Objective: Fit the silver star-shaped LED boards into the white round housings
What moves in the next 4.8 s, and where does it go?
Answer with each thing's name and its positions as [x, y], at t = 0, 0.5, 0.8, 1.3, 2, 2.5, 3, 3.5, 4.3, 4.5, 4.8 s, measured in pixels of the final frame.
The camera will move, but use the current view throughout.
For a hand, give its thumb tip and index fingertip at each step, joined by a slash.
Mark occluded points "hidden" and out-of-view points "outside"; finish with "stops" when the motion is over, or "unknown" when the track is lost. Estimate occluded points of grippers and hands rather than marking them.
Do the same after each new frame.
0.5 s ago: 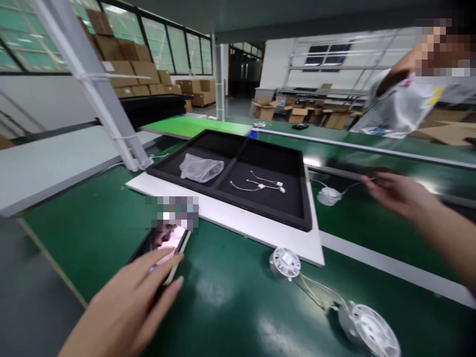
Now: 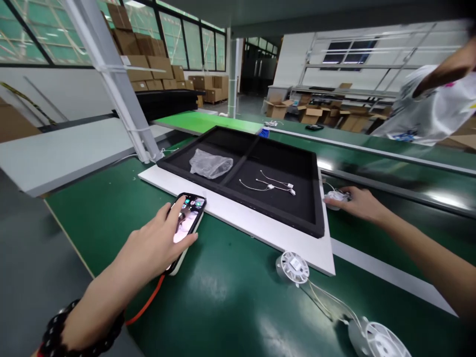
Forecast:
black smartphone: [184, 223] [185, 224] [182, 223] [185, 222] [235, 233] stops
cream power bank with orange cable: [181, 258] [182, 254] [182, 253] [188, 239] [185, 234] stops
white round housing: [335, 199] [356, 209] [420, 242] [453, 323] [366, 322] [344, 318] [296, 347] [322, 351] stops
silver star-shaped LED board: hidden hidden [436, 229] [427, 276] [338, 271] [361, 308] [385, 341] [381, 325] [350, 324] [339, 316] [323, 290]
left hand: [191, 226]/[183, 197] [195, 220]/[185, 193] [197, 221]/[186, 190] [181, 243]/[178, 203] [244, 280]/[241, 232] outside/[342, 286] outside/[318, 332] [348, 326]/[348, 283] outside outside outside/[398, 337]
right hand: [325, 195]/[339, 194] [346, 203]/[356, 204] [407, 234]/[410, 222] [425, 311]/[405, 270] [365, 335]/[357, 276] outside/[400, 320] outside/[455, 345] outside outside unknown

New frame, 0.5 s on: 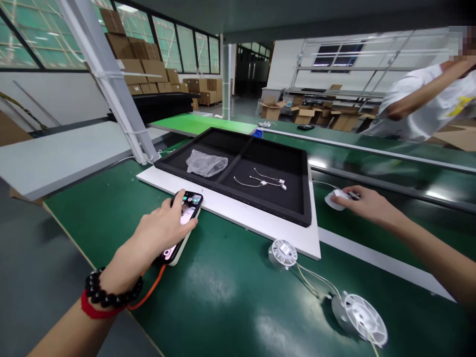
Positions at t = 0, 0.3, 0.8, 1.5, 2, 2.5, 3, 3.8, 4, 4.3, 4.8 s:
black smartphone: [182, 220] [180, 220] [182, 217] [227, 220] stops
cream power bank with orange cable: [180, 248] [180, 247] [186, 233] [183, 228] stops
white round housing: [337, 199] [381, 220] [394, 275] [332, 281] [319, 285] [284, 321] [300, 311] stops
silver star-shaped LED board: hidden [420, 223] [453, 291] [418, 319] [404, 314] [397, 319] [419, 320] [370, 312] [356, 305] [339, 283] [346, 275]
left hand: [191, 215]/[182, 191] [194, 216]/[182, 188] [179, 237]/[175, 200] [236, 263]/[234, 222] [337, 323]/[320, 261] [295, 353]/[304, 306] [320, 289]/[322, 256] outside/[424, 330] [380, 338]/[381, 311] [377, 328]/[360, 295] [377, 313]/[385, 278]
right hand: [330, 195]/[340, 196] [375, 217]/[380, 208] [379, 271]/[371, 245] [332, 293]/[330, 250] [371, 310]/[360, 279] [415, 320]/[397, 293] [422, 311]/[416, 289] [386, 309]/[402, 324] outside outside [401, 306]/[399, 278]

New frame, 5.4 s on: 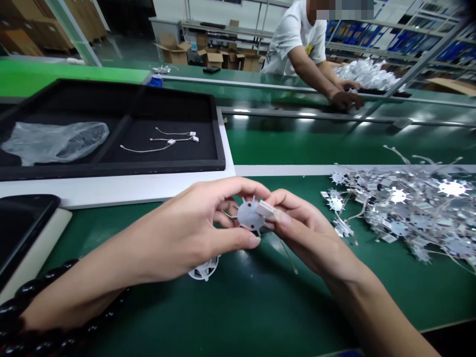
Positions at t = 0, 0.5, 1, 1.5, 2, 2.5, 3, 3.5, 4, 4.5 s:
white round housing: [274, 217] [274, 217] [274, 217] [274, 217] [274, 217] [274, 217] [273, 217] [277, 234] [284, 242] [288, 242]
silver star-shaped LED board: [251, 215] [245, 198] [247, 211] [252, 214] [252, 219] [255, 216] [300, 170] [325, 161] [320, 166] [315, 168]
left hand: [262, 235]/[273, 196] [269, 188]/[271, 191] [256, 206]/[261, 173] [260, 206]/[267, 190] [264, 219]/[265, 196] [267, 219]/[265, 209] [251, 221]/[281, 214] [282, 253]/[286, 239] [268, 238]/[296, 241] [294, 256]/[297, 243]
right hand: [272, 211]/[263, 209] [267, 209]/[257, 207] [259, 218]/[252, 217] [255, 226]/[253, 232] [258, 234]/[254, 236] [255, 231]/[259, 237] [306, 175]/[306, 190] [335, 166]/[326, 181] [331, 170]/[321, 185] [333, 170]/[317, 187]

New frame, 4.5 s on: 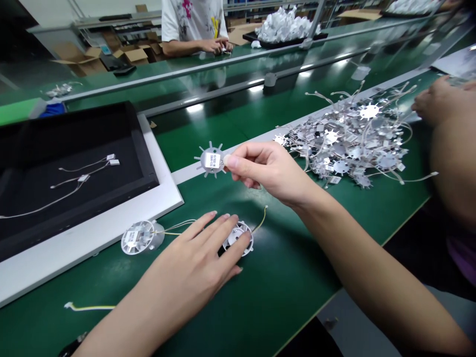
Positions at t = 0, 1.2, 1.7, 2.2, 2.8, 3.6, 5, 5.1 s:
white round housing: [239, 239] [209, 249] [209, 250] [211, 245] [206, 253] [212, 245] [218, 244] [219, 243]
silver star-shaped LED board: [211, 160] [238, 258] [235, 258] [239, 259] [208, 236] [213, 243] [217, 243] [218, 243]
left hand: [241, 256]/[247, 236] [204, 263]/[218, 250] [203, 264]/[214, 253] [200, 259]/[204, 253] [210, 250]/[202, 225] [209, 254]/[216, 237] [216, 254]/[219, 234] [218, 254]/[220, 237]
right hand: [219, 159]/[232, 176] [240, 253]/[248, 251] [233, 254]/[247, 250] [232, 258]/[254, 253] [212, 240]/[232, 238] [217, 246]/[244, 248] [232, 243]/[238, 249] [232, 243]/[239, 250]

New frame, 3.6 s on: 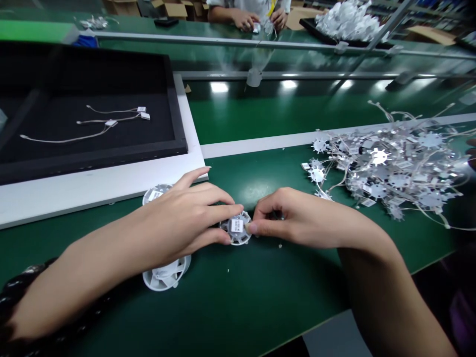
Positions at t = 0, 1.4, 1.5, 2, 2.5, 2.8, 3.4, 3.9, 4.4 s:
white round housing with LED board: [156, 196] [156, 196] [156, 196] [156, 196] [173, 201] [179, 203] [172, 209] stops
white round housing: [237, 228] [240, 228] [242, 228] [236, 229] [254, 170] stops
silver star-shaped LED board: [237, 226] [239, 227] [240, 227] [237, 227] [255, 166] stops
silver star-shaped LED board: hidden hidden hidden hidden hidden [345, 150] [281, 149] [223, 176] [222, 270]
left hand: [236, 236]/[238, 222] [238, 238]/[242, 219] [239, 238]/[242, 223] [156, 164]/[160, 160] [167, 209]/[176, 190] [175, 192]/[182, 168] [216, 223]/[224, 153] [250, 279]/[251, 218] [245, 316]/[269, 239]
right hand: [241, 231]/[266, 240] [254, 232]/[257, 240] [254, 232]/[257, 241] [239, 254]/[225, 203] [253, 176]/[252, 153] [333, 145]/[321, 142] [377, 137]/[365, 141] [281, 176]/[282, 164] [282, 203]/[283, 193]

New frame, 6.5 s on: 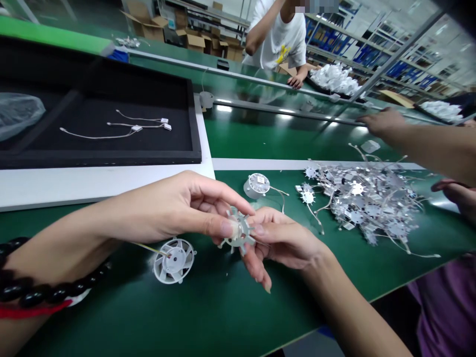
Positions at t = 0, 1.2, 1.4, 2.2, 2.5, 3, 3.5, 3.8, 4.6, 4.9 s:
white round housing: [174, 261] [174, 261] [174, 261] [174, 263] [182, 262] [182, 303] [189, 277] [187, 290] [185, 293] [181, 290]
silver star-shaped LED board: [239, 230] [210, 228] [193, 230] [197, 221] [204, 216] [200, 259] [238, 239] [222, 212] [197, 224] [227, 225]
left hand: [245, 229]/[259, 225] [212, 227]/[218, 221] [193, 233]/[204, 220] [149, 259]/[150, 264] [178, 299]/[183, 248] [151, 327]/[176, 341] [172, 302]/[200, 295] [170, 311]/[194, 322] [160, 306]/[191, 316] [172, 299]/[189, 281]
right hand: [250, 231]/[243, 257] [214, 239]/[214, 248] [200, 241]/[206, 249] [201, 228]/[215, 236] [207, 223]/[221, 231] [209, 251]/[220, 258] [233, 238]/[248, 248] [230, 213]/[247, 230] [205, 228]/[222, 234] [238, 221]/[247, 229]

